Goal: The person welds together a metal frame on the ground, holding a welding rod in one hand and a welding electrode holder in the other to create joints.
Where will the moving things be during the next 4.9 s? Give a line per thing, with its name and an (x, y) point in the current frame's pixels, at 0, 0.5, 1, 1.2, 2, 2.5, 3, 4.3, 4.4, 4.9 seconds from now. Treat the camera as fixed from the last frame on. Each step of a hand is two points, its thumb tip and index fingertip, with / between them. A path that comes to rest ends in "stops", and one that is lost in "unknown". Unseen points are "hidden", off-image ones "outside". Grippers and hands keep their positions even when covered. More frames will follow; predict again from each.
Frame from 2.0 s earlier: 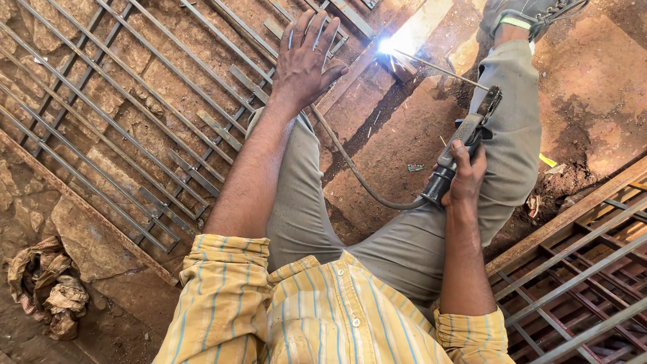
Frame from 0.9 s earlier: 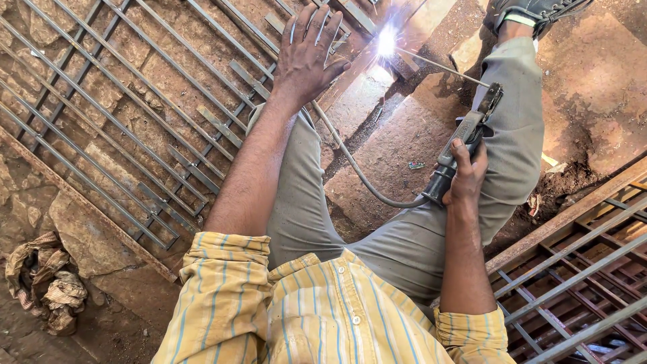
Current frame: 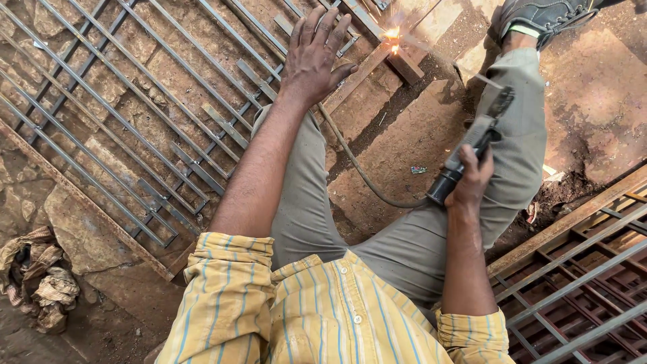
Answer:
black and blue electrode holder with electrode: (471, 145) (478, 131) (450, 100) (452, 108) (413, 126) (414, 127) (421, 128) (418, 97) (411, 98) (413, 107)
thin loose welding rod: hidden hidden hidden hidden hidden hidden (282, 135) outside outside outside
left hand: (354, 70)/(344, 18) (355, 59)/(336, 11) (341, 44)/(324, 7) (339, 46)/(322, 8) (314, 42)/(312, 52) (314, 46)/(312, 54) (258, 142)/(249, 136) (221, 25)/(219, 30) outside/(239, 5) (309, 13)/outside
right hand: (469, 147)/(470, 136) (498, 132)/(474, 126) (446, 95)/(439, 90) (430, 113)/(440, 109) (393, 145)/(405, 140) (394, 146)/(408, 142) (400, 146)/(410, 139) (393, 116)/(408, 113) (391, 118)/(406, 112) (391, 128)/(400, 123)

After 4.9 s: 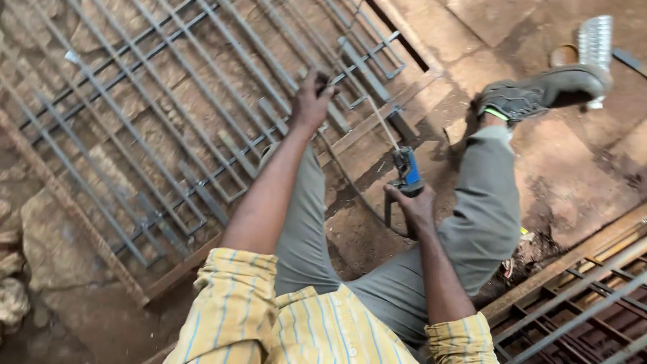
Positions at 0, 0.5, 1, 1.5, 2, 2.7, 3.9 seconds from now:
thin loose welding rod: (346, 51) (336, 68) (334, 73) (332, 75) stops
left hand: (329, 89)/(325, 76) (332, 92)/(330, 85) stops

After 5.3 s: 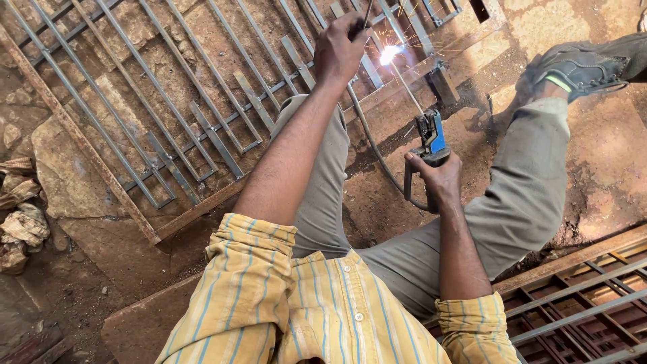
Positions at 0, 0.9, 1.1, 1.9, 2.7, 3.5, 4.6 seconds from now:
black and blue electrode holder with electrode: (432, 141) (534, 127) (474, 142) (471, 144) (405, 165) stops
thin loose welding rod: (368, 12) (343, 7) (340, 7) (329, 3) (321, 16) (316, 24) (316, 28)
left hand: (367, 30)/(365, 23) (347, 24)/(345, 17) (343, 24)/(342, 19) (330, 23)/(332, 15) (322, 28)/(326, 23) (319, 31)/(318, 24) (321, 34)/(319, 29)
right hand: (411, 157)/(420, 156) (484, 133)/(521, 118) (442, 156)/(460, 145) (443, 158)/(463, 141) (390, 185)/(403, 173) stops

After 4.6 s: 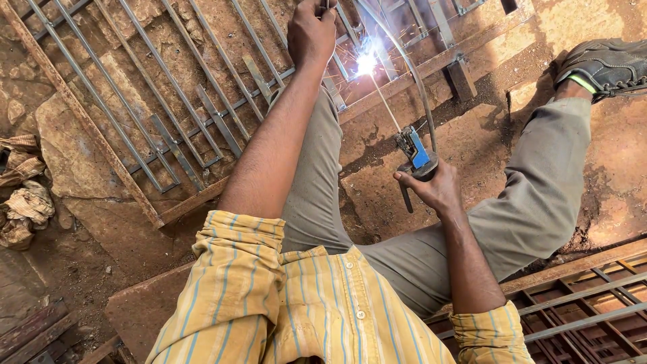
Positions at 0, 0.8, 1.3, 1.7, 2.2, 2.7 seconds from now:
black and blue electrode holder with electrode: (417, 155) (414, 157) (407, 160) stops

